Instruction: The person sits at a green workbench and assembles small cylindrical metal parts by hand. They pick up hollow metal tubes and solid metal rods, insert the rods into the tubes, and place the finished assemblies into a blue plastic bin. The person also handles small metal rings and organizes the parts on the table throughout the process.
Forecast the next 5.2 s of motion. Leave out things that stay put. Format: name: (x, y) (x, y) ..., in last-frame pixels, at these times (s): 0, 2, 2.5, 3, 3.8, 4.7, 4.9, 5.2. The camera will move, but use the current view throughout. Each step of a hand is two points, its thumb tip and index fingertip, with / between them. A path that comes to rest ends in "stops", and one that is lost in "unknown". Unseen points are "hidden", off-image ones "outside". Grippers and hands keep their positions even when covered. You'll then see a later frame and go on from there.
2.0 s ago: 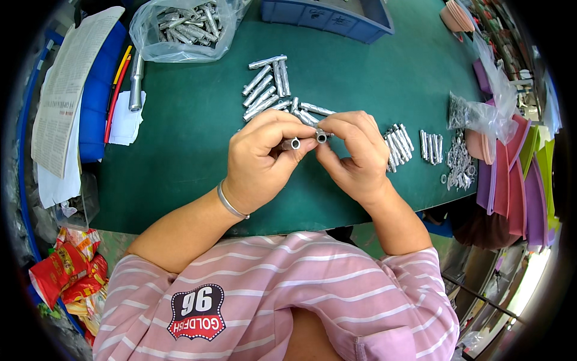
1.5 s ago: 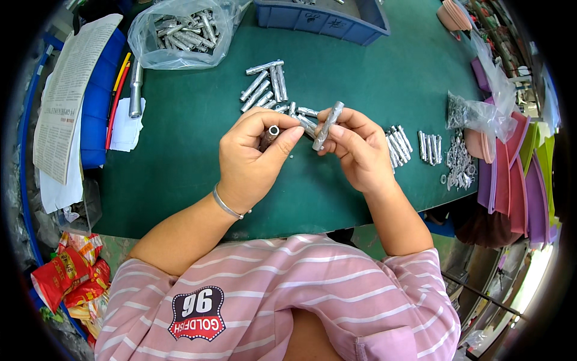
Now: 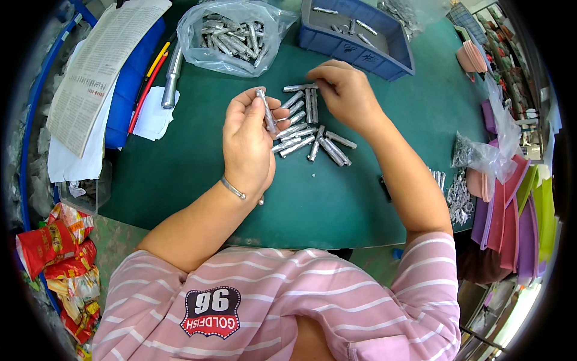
silver metal tube: (267, 112) (304, 140) (285, 136) (289, 137) (285, 143) (294, 156) (293, 154) (299, 156)
silver metal tube: (300, 88) (324, 139) (294, 131) (302, 133) (301, 136) (314, 153) (312, 150) (317, 149)
silver metal tube: (341, 140) hidden (335, 137) (333, 145) (338, 140) (335, 151) (343, 145) (343, 148)
left hand: (258, 97)/(266, 90) (321, 148)/(326, 131) (291, 116)/(300, 113) (320, 141)/(318, 130) (318, 147)/(315, 132) (333, 162)/(329, 149) (326, 159)/(322, 146) (325, 153)/(331, 136)
right hand: (321, 82)/(311, 75) (348, 140)/(342, 131) (347, 143)/(345, 136) (332, 151)/(336, 138) (343, 149)/(345, 140) (338, 151)/(343, 138) (352, 154)/(364, 131) (347, 155)/(373, 130)

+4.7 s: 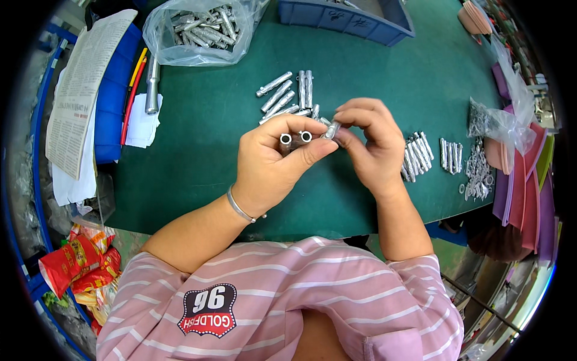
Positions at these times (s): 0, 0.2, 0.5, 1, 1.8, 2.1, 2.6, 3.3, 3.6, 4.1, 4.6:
silver metal tube: (285, 143) (286, 140) (292, 142) (295, 145) (281, 137) (272, 134) (284, 148) (275, 143) stops
silver metal tube: hidden hidden hidden hidden hidden hidden (357, 2) (356, 11) outside (368, 6) (377, 27)
silver metal tube: (302, 139) (302, 134) (306, 133) (308, 136) (290, 130) (279, 125) (293, 142) (284, 135) (284, 137) (281, 136) (279, 136)
silver metal tube: (331, 132) (340, 124) (340, 127) (320, 131) (299, 128) (288, 120) (305, 139) (294, 130) (295, 132) (291, 132) (289, 133)
silver metal tube: (335, 137) (335, 137) (335, 137) (333, 133) (337, 134) (333, 127) (325, 139) (312, 123) stops
left hand: (330, 145)/(323, 131) (323, 142)/(318, 127) (321, 135)/(325, 115) (322, 139)/(330, 118) (324, 130)/(321, 123) (313, 128)/(313, 114) (325, 151)/(319, 132) (314, 135)/(308, 122) stops
right hand: (337, 131)/(340, 116) (352, 133)/(363, 105) (347, 135)/(373, 103) (344, 133)/(347, 122) (335, 143)/(341, 129) (337, 140)/(354, 113) (333, 144)/(336, 132) (366, 17)/(369, 11) (360, 7)/(360, 6) (378, 11)/outside (394, 29)/(394, 15)

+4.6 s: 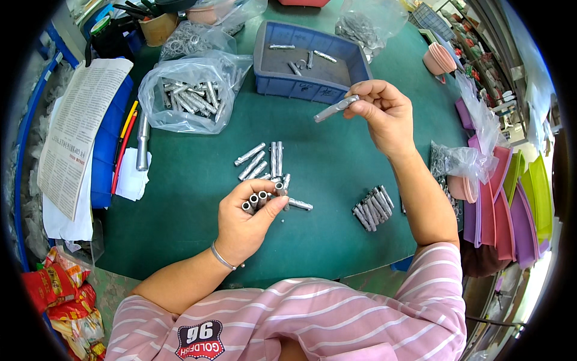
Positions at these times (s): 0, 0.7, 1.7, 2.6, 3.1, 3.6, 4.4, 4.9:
silver metal tube: (248, 208) (246, 208) (244, 207) (255, 211) (262, 224) (266, 208) (265, 213) (271, 233)
silver metal tube: (336, 108) (359, 109) (426, 192) (423, 198) stops
silver metal tube: (254, 201) (252, 202) (251, 201) (263, 205) (272, 218) (273, 205) (273, 209) (282, 230)
silver metal tube: (262, 199) (261, 199) (258, 199) (272, 202) (283, 218) (282, 203) (282, 204) (290, 222)
silver metal tube: (280, 190) (280, 192) (281, 199) (289, 201) (302, 212) (313, 211) (293, 204) (303, 219)
right hand: (353, 103)/(354, 89) (372, 105)/(365, 108) (428, 200)/(429, 198) (413, 189)/(412, 183) (302, 213)/(311, 203) (313, 220)/(341, 193) (330, 210)/(329, 208) (329, 204)/(328, 202)

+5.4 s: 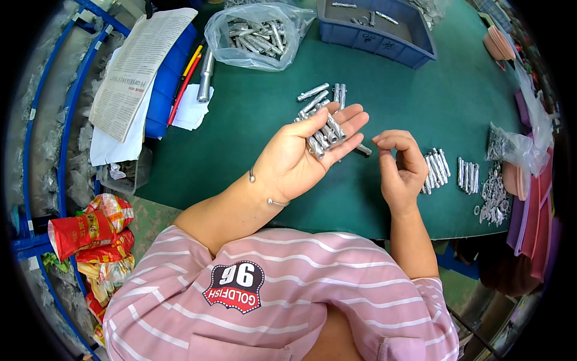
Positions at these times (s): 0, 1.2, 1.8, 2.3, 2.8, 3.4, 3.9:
silver metal tube: (362, 150) (350, 144) (354, 160) (331, 131) (321, 118) hidden hidden
left hand: (319, 108)/(340, 104) (268, 50)/(268, 44) (343, 140)/(346, 162) (336, 142)/(332, 132) (313, 116)/(318, 103) (296, 117)/(297, 101) (176, 187)/(177, 190)
right hand: (384, 150)/(382, 145) (358, 150)/(358, 143) (352, 162)/(354, 151) (348, 155)/(348, 140) (362, 143)/(349, 135) (340, 118)/(334, 107) (171, 141)/(131, 112)

